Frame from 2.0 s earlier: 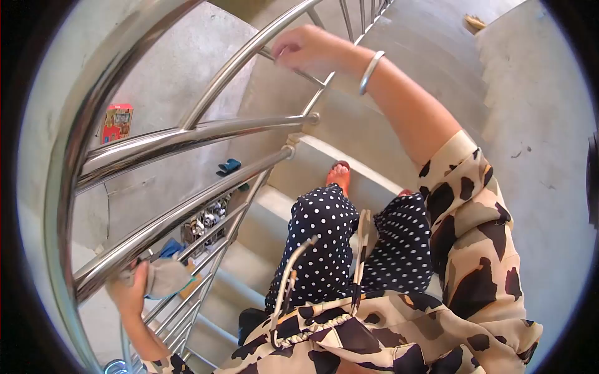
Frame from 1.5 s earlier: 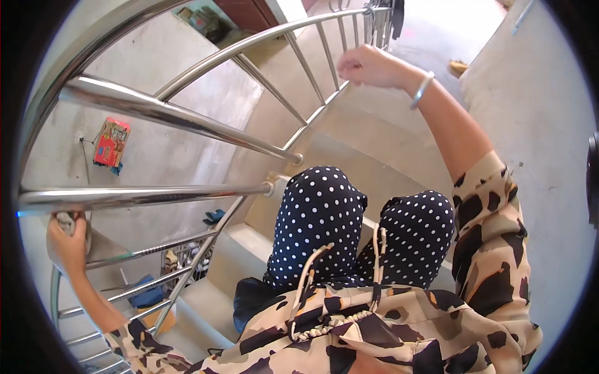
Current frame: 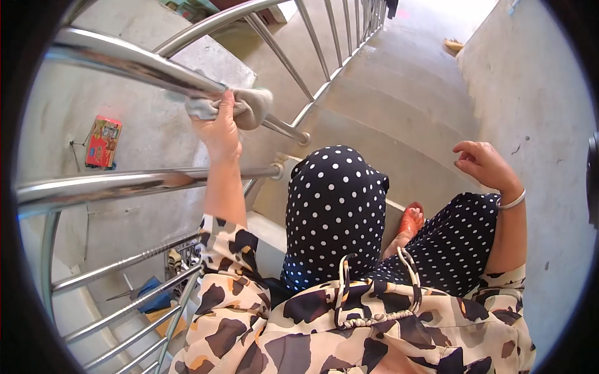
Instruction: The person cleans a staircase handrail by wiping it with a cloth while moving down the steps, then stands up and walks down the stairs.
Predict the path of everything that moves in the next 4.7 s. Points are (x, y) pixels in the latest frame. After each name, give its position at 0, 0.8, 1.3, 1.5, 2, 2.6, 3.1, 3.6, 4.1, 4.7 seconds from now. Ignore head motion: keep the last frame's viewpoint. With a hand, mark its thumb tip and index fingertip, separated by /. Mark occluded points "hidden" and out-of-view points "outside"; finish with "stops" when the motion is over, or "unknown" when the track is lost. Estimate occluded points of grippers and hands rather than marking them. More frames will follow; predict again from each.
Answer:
grey and teal cleaning cloth: (234, 106) (285, 133) (249, 94) (243, 92) (284, 125) (231, 80) (114, 42) (234, 91) (181, 19) (269, 9)
left hand: (236, 93)/(203, 82) (292, 130)/(276, 130) (249, 97)/(229, 95) (243, 92)/(225, 85) (293, 121)/(274, 120) (239, 88)/(215, 78) (112, 17)/(93, 24) (245, 85)/(227, 76) (201, 10)/outside outside
right hand: (461, 163)/(460, 154) (456, 165)/(454, 155) (455, 161)/(453, 151) (455, 160)/(452, 151) (453, 159)/(451, 149) (442, 162)/(440, 151) (440, 166)/(440, 156) (438, 157)/(438, 146) (434, 154)/(433, 142) (435, 170)/(437, 160)

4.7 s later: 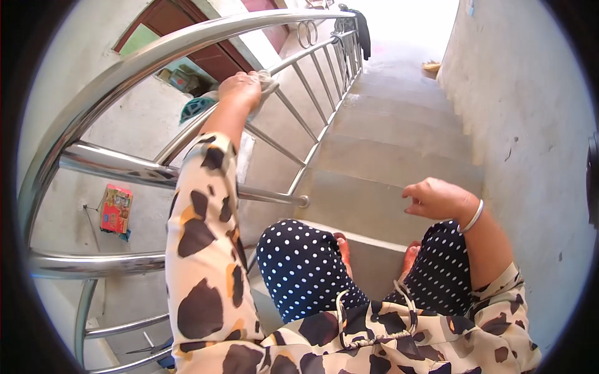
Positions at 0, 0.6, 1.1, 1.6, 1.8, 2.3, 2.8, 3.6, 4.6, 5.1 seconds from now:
grey and teal cleaning cloth: (245, 93) (256, 91) (241, 94) (259, 94) (259, 89) (265, 87) (240, 107) (256, 126) (250, 101) (209, 122)
left hand: (250, 81)/(250, 77) (253, 90)/(252, 83) (231, 112)/(228, 100) (254, 93)/(254, 80) (258, 86)/(257, 73) (259, 98)/(265, 94) (235, 124)/(236, 121) (267, 149)/(264, 149) (248, 127)/(246, 122) (213, 125)/(198, 123)
right hand: (410, 212)/(412, 201) (412, 206)/(414, 196) (405, 181)/(405, 172) (397, 267)/(402, 252) (400, 296)/(405, 282) (399, 263)/(402, 250) (402, 198)/(404, 189) (402, 205)/(402, 192) (402, 195)/(403, 187) (406, 192)/(406, 181)

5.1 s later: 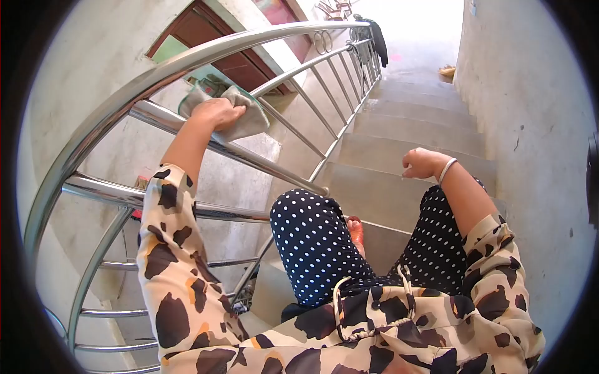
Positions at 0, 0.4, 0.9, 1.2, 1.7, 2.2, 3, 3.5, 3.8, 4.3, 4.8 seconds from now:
grey and teal cleaning cloth: (234, 110) (237, 88) (220, 103) (211, 107) (106, 123) (188, 50) (220, 31) (219, 34) (172, 58) (45, 207) (62, 169)
left hand: (237, 112)/(225, 112) (256, 95)/(254, 90) (225, 121)/(225, 112) (220, 128)/(220, 125) (113, 117)/(96, 120) (192, 69)/(183, 57) (235, 46)/(235, 39) (224, 54)/(228, 43) (179, 77)/(179, 60) (54, 211)/(32, 189) (65, 182)/(69, 151)
right hand: (408, 175)/(409, 167) (375, 220)/(376, 211) (389, 183)/(393, 178) (391, 186)/(398, 184) (391, 187)/(393, 181) (385, 184)/(389, 181) (377, 239)/(377, 226) (390, 198)/(395, 194) (396, 179)/(400, 179) (391, 185)/(394, 186) (387, 184)/(390, 186)

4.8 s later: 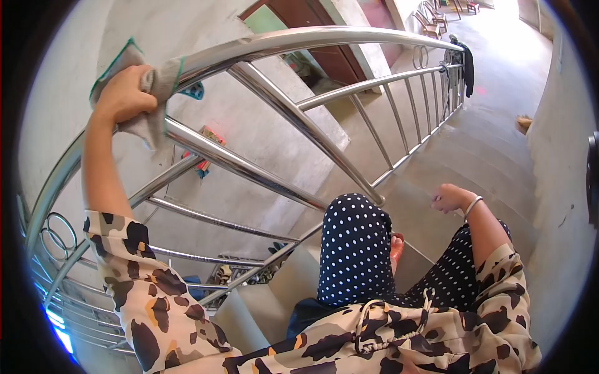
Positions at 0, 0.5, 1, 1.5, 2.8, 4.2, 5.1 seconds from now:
grey and teal cleaning cloth: (145, 89) (238, 41) (170, 131) (302, 170) (252, 132) (324, 217) (310, 222)
left hand: (145, 101)/(157, 76) (236, 59)/(242, 47) (182, 139)/(177, 125) (307, 202)/(304, 199) (267, 168)/(254, 142) (319, 210)/(319, 203) (312, 236)/(313, 234)
right hand: (435, 205)/(437, 208) (435, 209)/(439, 212) (438, 214)/(442, 217) (438, 210)/(443, 213) (436, 210)/(439, 209) (456, 222)/(460, 216) (425, 214)/(428, 207)

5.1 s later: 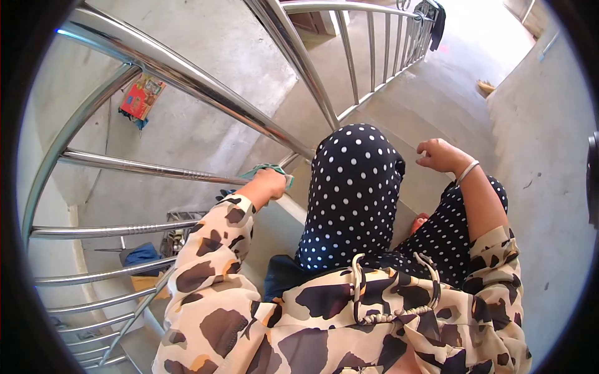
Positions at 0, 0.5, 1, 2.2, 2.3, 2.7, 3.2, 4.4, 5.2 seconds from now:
grey and teal cleaning cloth: (269, 174) (279, 169) (289, 150) outside outside (287, 48) (283, 53) outside outside
left hand: (273, 192)/(274, 188) (277, 171)/(279, 168) (292, 151)/(294, 145) outside outside (307, 37)/(282, 35) (302, 51)/(280, 40) outside outside
right hand: (420, 162)/(421, 153) (429, 171)/(430, 162) (424, 167)/(425, 158) (427, 173)/(428, 164) (427, 169)/(429, 161) (426, 167)/(427, 159) (427, 169)/(431, 163) (426, 167)/(429, 162) (429, 163)/(434, 159)

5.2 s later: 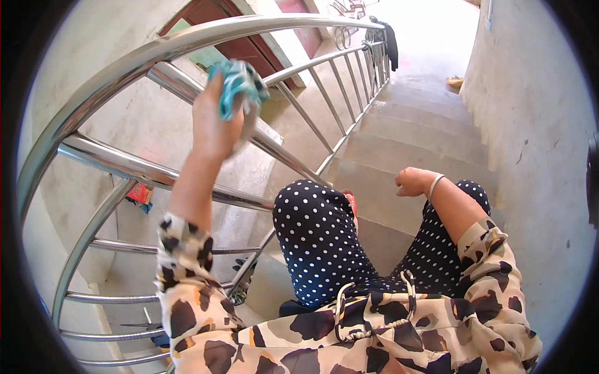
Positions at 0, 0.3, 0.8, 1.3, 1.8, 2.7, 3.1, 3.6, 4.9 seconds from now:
grey and teal cleaning cloth: (239, 93) (255, 90) (269, 79) (257, 97) (279, 84) (269, 90) (293, 87) (304, 119) (291, 124)
left hand: (239, 94)/(233, 80) (272, 99)/(254, 86) (275, 90)/(279, 75) (265, 100)/(252, 81) (283, 83)/(273, 72) (267, 89)/(270, 84) (292, 96)/(292, 94) (313, 131)/(309, 129) (304, 128)/(301, 126)
right hand: (399, 195)/(404, 189) (398, 193)/(398, 183) (388, 209)/(393, 201) (392, 184)/(399, 177) (396, 193)/(399, 188) (398, 189)/(398, 182) (395, 187)/(399, 184) (391, 186)/(389, 179) (393, 181)/(391, 174)

